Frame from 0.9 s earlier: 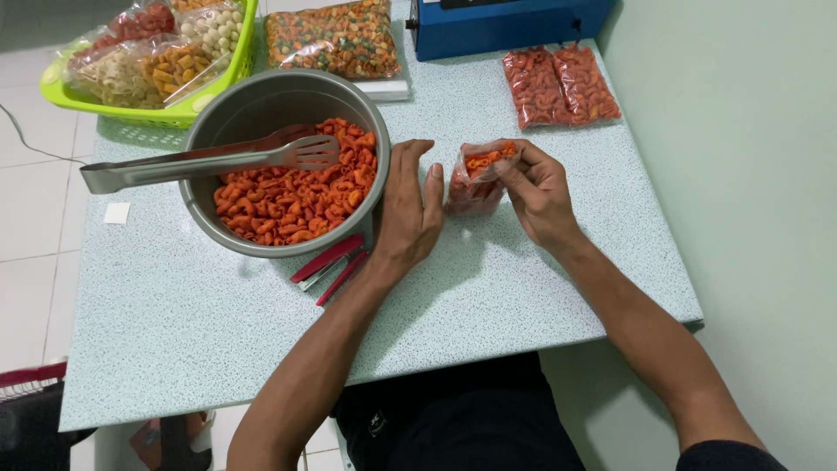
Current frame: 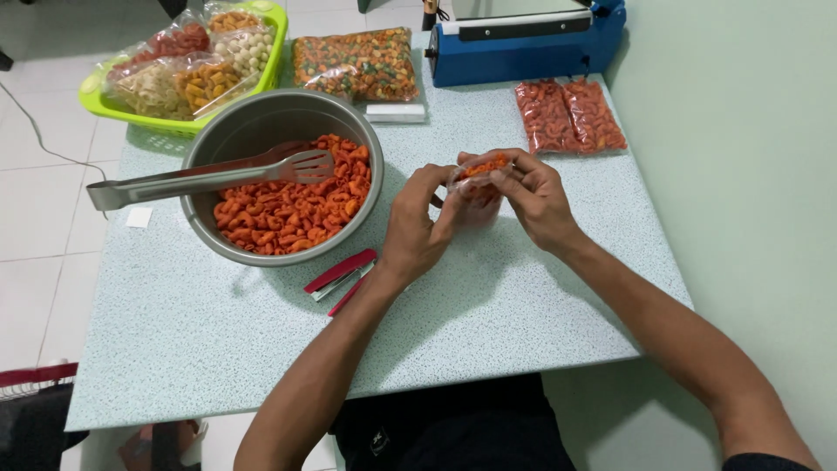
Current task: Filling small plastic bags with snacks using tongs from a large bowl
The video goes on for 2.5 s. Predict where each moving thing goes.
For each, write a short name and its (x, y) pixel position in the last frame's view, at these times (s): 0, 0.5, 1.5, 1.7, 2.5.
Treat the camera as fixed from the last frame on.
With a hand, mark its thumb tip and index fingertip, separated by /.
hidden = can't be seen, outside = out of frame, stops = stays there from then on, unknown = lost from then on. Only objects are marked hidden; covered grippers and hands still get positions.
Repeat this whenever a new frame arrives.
small clear plastic bag of orange snacks: (481, 186) (485, 184) (484, 196) (497, 191) (478, 205)
left hand: (465, 189)/(464, 177) (473, 167)/(480, 163) (476, 185)/(482, 181) (485, 195)/(491, 192) (460, 180)/(458, 172)
right hand: (490, 170)/(476, 155) (506, 159)/(500, 143) (504, 172)/(504, 161) (506, 171)/(509, 154) (484, 204)/(483, 182)

